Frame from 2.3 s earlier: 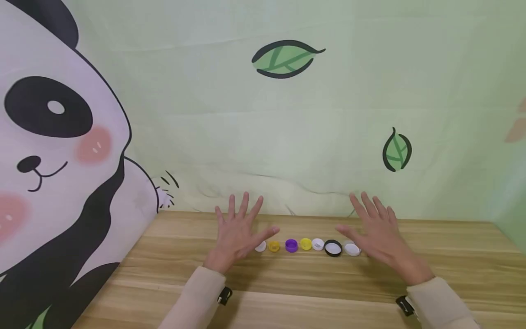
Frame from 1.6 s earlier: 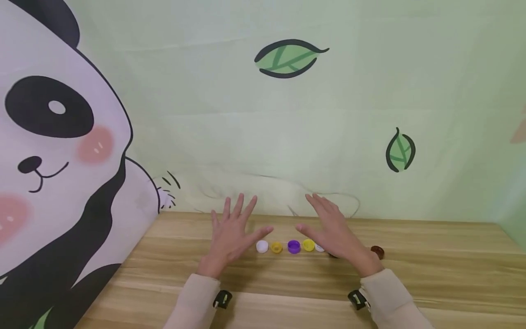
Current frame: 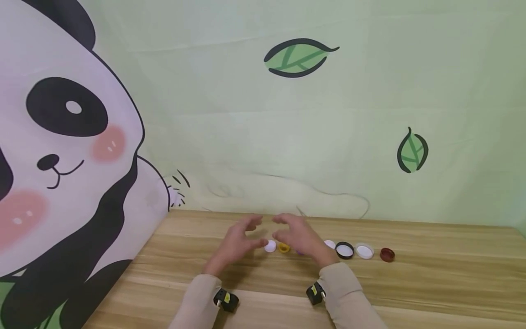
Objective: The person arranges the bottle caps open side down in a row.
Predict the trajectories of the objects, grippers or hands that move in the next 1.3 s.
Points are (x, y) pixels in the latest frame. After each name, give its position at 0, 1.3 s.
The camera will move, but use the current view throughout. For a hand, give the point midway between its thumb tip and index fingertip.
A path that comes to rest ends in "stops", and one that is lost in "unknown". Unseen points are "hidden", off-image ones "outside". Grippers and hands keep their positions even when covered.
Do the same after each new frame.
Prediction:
left hand: (263, 223) (265, 238)
right hand: (270, 222) (265, 235)

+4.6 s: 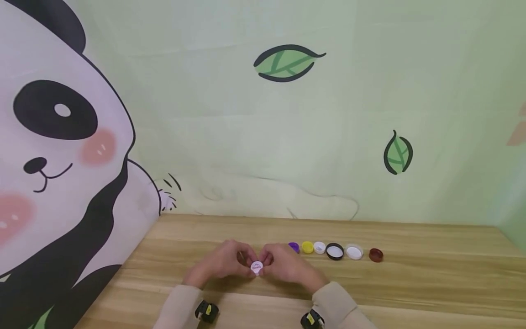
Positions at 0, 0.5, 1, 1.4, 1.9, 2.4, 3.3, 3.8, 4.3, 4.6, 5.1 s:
orange bottle cap: (275, 251) (275, 251) (275, 251) (275, 251) (275, 248) (276, 247) (272, 245) stops
left hand: (254, 262) (255, 261) (259, 237) (263, 229) (267, 237) stops
right hand: (258, 261) (258, 262) (260, 246) (269, 233) (273, 238) (273, 240) (270, 237) (270, 237) (269, 234) (270, 231) (269, 238)

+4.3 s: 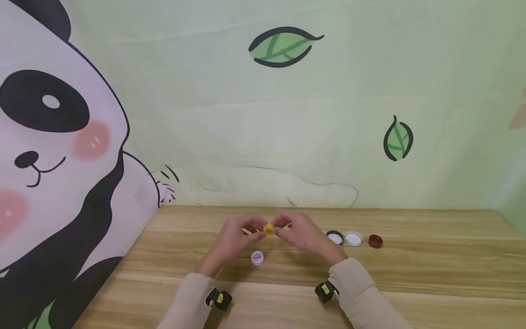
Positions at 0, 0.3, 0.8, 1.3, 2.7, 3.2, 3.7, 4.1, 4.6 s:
orange bottle cap: (269, 228) (269, 229) (270, 232) (271, 240) (273, 257) stops
left hand: (264, 225) (265, 224) (266, 228) (266, 237) (267, 250) (266, 252) (269, 243) (276, 226) (282, 224)
right hand: (269, 225) (270, 222) (269, 228) (271, 236) (272, 252) (273, 253) (274, 244) (282, 229) (288, 226)

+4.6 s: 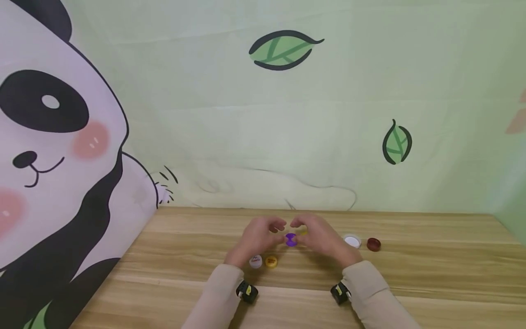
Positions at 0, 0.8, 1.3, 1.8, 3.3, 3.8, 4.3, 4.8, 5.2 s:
purple bottle cap: (291, 239) (291, 238) (288, 235) (288, 232) (286, 234) (287, 242) (287, 250) (287, 256) (287, 258)
left hand: (281, 226) (283, 232) (281, 229) (281, 227) (280, 230) (280, 238) (280, 245) (280, 250) (280, 252)
right hand: (287, 228) (288, 232) (287, 228) (287, 228) (283, 231) (284, 239) (284, 246) (283, 250) (284, 252)

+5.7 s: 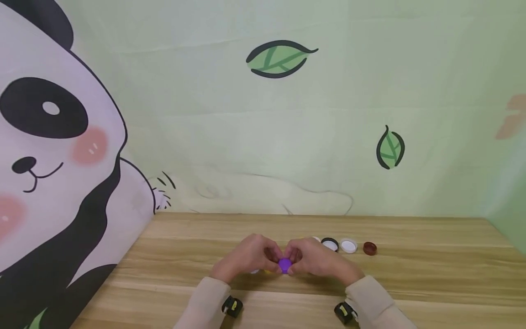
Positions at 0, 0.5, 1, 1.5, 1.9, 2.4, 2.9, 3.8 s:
left hand: (277, 258) (277, 257) (284, 237) (291, 236) (292, 237) (294, 238) (291, 236) (292, 231)
right hand: (282, 258) (284, 257) (293, 235) (297, 233) (298, 235) (297, 235) (296, 233) (297, 230)

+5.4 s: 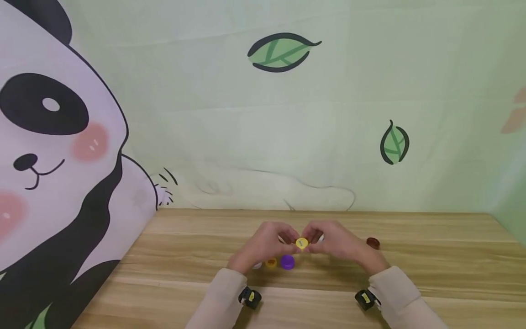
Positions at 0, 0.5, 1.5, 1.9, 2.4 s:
yellow bottle cap: (302, 243) (303, 250) (303, 258) stops
left hand: (294, 239) (295, 246) (295, 252) stops
right hand: (297, 239) (298, 245) (299, 252) stops

